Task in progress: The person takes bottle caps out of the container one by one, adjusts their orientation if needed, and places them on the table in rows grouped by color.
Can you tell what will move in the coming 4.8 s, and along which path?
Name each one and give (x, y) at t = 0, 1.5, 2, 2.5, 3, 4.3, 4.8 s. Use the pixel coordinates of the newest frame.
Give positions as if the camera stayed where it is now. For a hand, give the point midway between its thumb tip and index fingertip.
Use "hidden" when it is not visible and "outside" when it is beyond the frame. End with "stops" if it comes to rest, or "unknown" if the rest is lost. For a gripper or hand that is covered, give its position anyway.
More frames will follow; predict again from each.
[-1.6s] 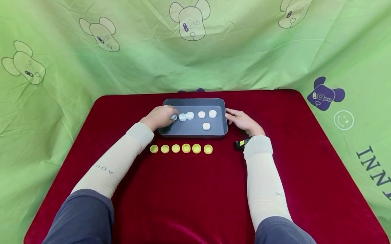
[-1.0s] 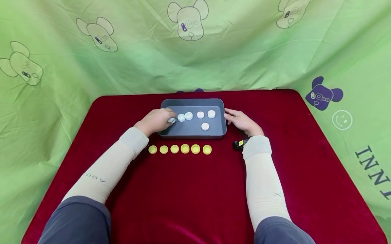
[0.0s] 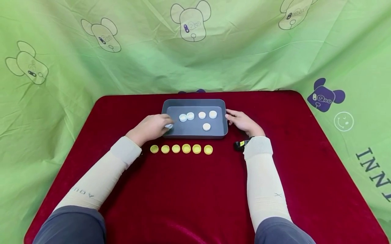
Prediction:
white bottle cap: (169, 126) (155, 137) (153, 146) (153, 153) (152, 159) (150, 165) (150, 166)
left hand: (174, 127) (161, 138) (159, 146) (158, 152) (158, 159) (157, 166) (157, 167)

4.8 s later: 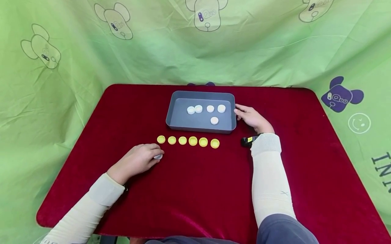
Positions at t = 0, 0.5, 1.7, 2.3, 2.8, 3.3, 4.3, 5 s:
left hand: (165, 158) (164, 157) (177, 134) (182, 123) (190, 116) (192, 113) (197, 110) (199, 110)

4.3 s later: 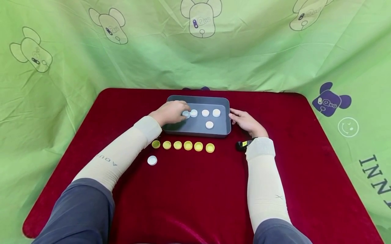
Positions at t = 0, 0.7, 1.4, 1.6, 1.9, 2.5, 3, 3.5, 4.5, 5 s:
white bottle cap: (186, 114) (187, 114) (187, 114) (187, 114) (186, 115) (183, 116) (182, 118) (179, 120) (167, 128) (164, 137)
left hand: (192, 114) (194, 114) (194, 115) (194, 115) (194, 115) (190, 117) (188, 120) (185, 121) (173, 129) (169, 138)

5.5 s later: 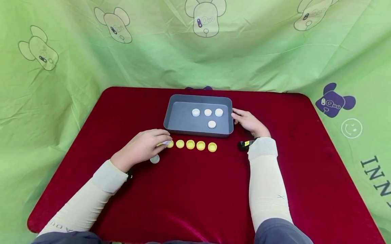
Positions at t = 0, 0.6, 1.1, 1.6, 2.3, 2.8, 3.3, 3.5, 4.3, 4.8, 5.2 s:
white bottle cap: (166, 143) (166, 153) (167, 157) stops
left hand: (172, 145) (173, 155) (174, 158) (173, 161) (173, 162) (173, 161) (171, 158) (170, 151) (189, 128) (193, 123) (198, 117)

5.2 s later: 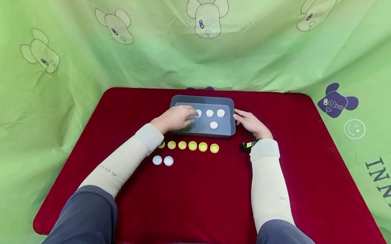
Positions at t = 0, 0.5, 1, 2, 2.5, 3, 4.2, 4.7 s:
white bottle cap: (198, 113) (198, 114) (197, 113) (198, 114) (197, 114) (197, 116) (194, 120) (192, 123)

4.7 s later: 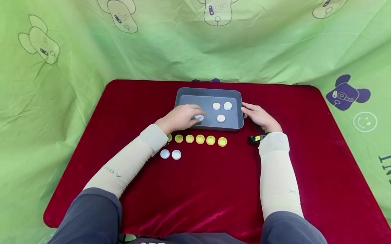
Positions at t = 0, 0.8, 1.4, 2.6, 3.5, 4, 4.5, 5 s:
white bottle cap: (199, 117) (195, 123) (190, 132) (186, 151) (185, 157) stops
left hand: (206, 118) (201, 123) (196, 132) (192, 152) (191, 159) (190, 159) (191, 158) (195, 153)

